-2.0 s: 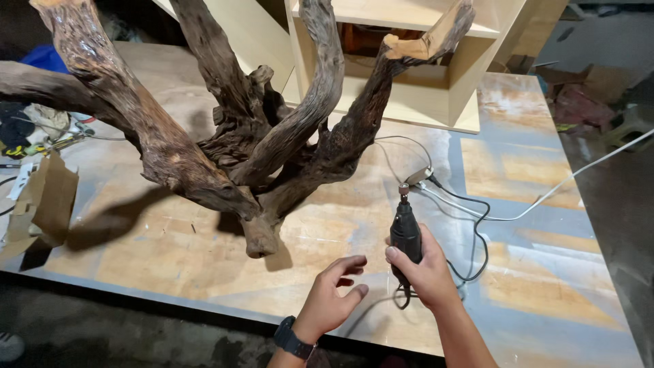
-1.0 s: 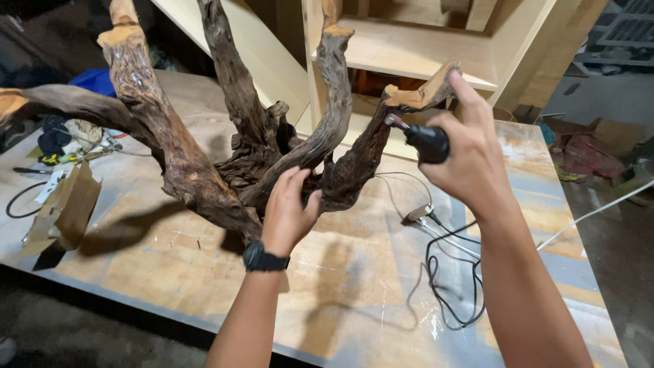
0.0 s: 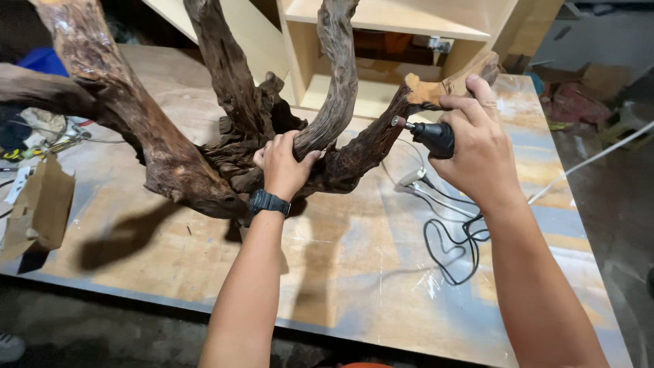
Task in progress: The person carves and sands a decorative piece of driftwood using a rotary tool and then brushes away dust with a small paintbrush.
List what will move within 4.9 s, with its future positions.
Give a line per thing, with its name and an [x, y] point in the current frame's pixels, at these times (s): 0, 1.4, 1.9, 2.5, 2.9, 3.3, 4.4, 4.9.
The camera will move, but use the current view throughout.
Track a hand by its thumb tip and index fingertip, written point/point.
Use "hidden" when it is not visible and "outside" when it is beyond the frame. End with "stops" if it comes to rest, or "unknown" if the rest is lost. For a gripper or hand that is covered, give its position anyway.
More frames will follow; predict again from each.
large branching driftwood root: [250, 164] [324, 215] [343, 220] [344, 218] [343, 222] [357, 223] [354, 220] [365, 226]
black corded rotary tool: [434, 137] [555, 283] [552, 271] [550, 277] [534, 275] [537, 277] [596, 315] [619, 330]
left hand: [318, 157]/[301, 135] [368, 238]/[360, 214] [381, 234]/[375, 216] [371, 237]/[362, 223] [379, 242]/[366, 241] [386, 246]/[372, 235] [390, 250]/[376, 232] [477, 327]/[474, 300]
right hand: [441, 149]/[442, 128] [533, 271]/[550, 250] [536, 260]/[547, 240] [530, 266]/[538, 260] [523, 263]/[527, 259] [524, 267]/[526, 260] [582, 328]/[588, 311] [621, 353]/[613, 313]

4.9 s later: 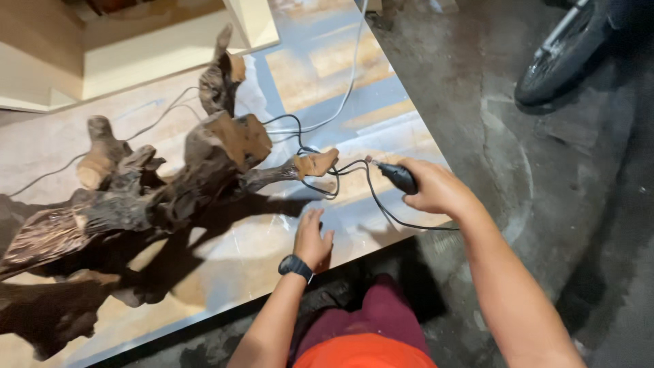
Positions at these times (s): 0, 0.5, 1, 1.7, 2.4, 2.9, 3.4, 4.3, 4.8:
black corded rotary tool: [402, 180] [406, 164] [389, 129] [379, 113] [375, 139] [363, 142] [332, 120] [337, 133] [342, 131]
left hand: [332, 232]/[322, 209] [370, 186]/[349, 170] [422, 157]/[417, 150] [392, 135]/[385, 129] [395, 141]/[384, 136] [380, 136]/[379, 132] [350, 116]/[345, 114] [353, 125]/[348, 124] [361, 133]/[352, 138]
right hand: [406, 200]/[397, 166] [404, 183]/[392, 158] [396, 144]/[375, 128] [372, 107]/[367, 118] [375, 142]/[356, 143] [375, 144]/[348, 147] [344, 125]/[321, 126] [346, 137]/[325, 141] [345, 137]/[327, 143]

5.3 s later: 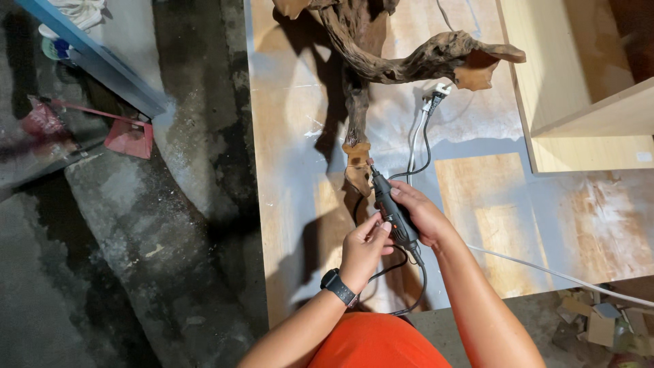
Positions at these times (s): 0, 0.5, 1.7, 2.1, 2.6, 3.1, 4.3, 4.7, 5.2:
black corded rotary tool: [393, 211] [383, 211] [388, 208] [386, 207] [385, 207] [387, 207] [379, 207] [377, 207] [373, 207]
left hand: [388, 225]/[381, 213] [386, 232]/[379, 241] [373, 231]/[377, 233] [371, 233]/[376, 234] [371, 233]/[375, 233] [373, 234]/[376, 235] [375, 223]/[371, 210] [374, 223]/[370, 209] [358, 201]/[357, 201]
right hand: [390, 190]/[382, 182] [383, 196]/[377, 187] [373, 199]/[388, 182] [371, 200]/[386, 184] [370, 200]/[384, 182] [375, 199]/[386, 183] [371, 206]/[379, 180] [371, 204]/[378, 180] [365, 207]/[373, 182]

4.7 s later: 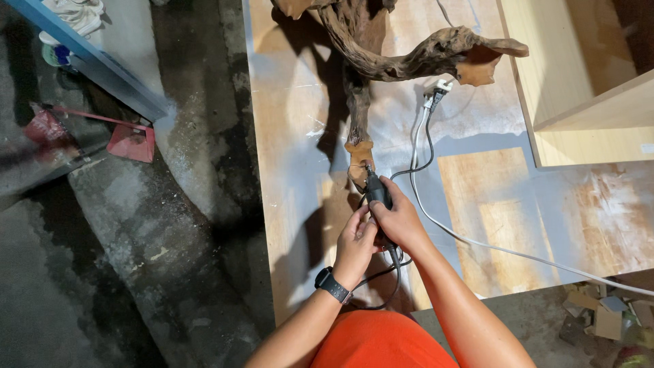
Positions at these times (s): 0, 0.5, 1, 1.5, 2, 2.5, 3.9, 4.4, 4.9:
black corded rotary tool: [380, 204] [375, 204] [373, 203] [374, 205] [377, 203] [391, 198] [410, 186] [406, 183] [401, 186]
left hand: [377, 220]/[372, 207] [361, 199]/[360, 199] [368, 186]/[376, 192] [369, 185]/[375, 192] [371, 186]/[378, 191] [380, 181]/[389, 192] [397, 187]/[390, 188] [394, 184]/[390, 188] [387, 185]/[377, 197]
right hand: [373, 202]/[381, 177] [368, 205]/[376, 180] [367, 202]/[377, 180] [368, 202]/[377, 180] [369, 203]/[377, 181] [379, 202]/[382, 176] [401, 195]/[390, 172] [395, 191]/[387, 166] [389, 192]/[381, 167]

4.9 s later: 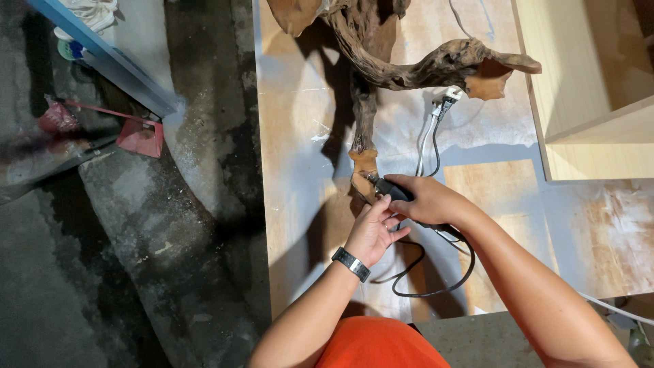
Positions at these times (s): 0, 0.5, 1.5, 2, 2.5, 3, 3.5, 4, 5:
black corded rotary tool: [405, 197] [402, 198] [394, 200] [390, 202] [392, 204] [397, 203] stops
left hand: [391, 196]/[380, 207] [389, 194]/[378, 207] [382, 195]/[378, 206] [377, 198]/[378, 209] [379, 196]/[379, 209] [385, 197]/[381, 207] stops
right hand: [392, 203]/[385, 177] [391, 203]/[386, 178] [381, 205]/[378, 178] [376, 207]/[376, 181] [378, 207]/[380, 181] [385, 206]/[388, 180] stops

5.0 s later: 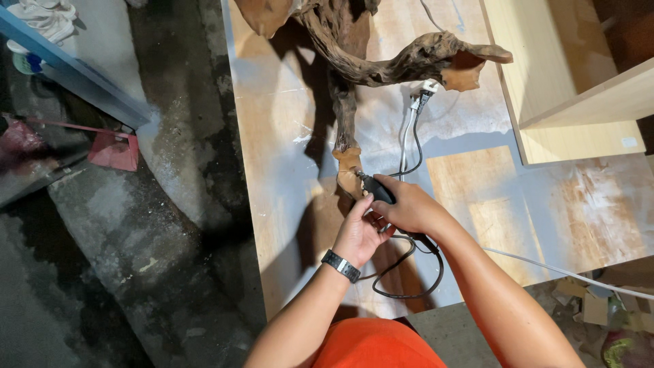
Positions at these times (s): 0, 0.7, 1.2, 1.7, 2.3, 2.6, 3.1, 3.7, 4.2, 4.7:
black corded rotary tool: [386, 199] [380, 201] [374, 211] [361, 214] [355, 220] [352, 217] stops
left hand: [373, 195]/[374, 204] [362, 205]/[369, 207] [362, 240]/[380, 227] [351, 236]/[358, 232] [341, 225]/[351, 225] [348, 202]/[359, 213] [351, 202]/[358, 218] [345, 202]/[354, 215] [343, 201]/[353, 212] [346, 208]/[355, 217]
right hand: [375, 203]/[373, 176] [365, 206]/[365, 180] [362, 215]/[368, 187] [353, 215]/[371, 200] [346, 226]/[364, 206] [340, 229]/[365, 202] [343, 230]/[366, 203] stops

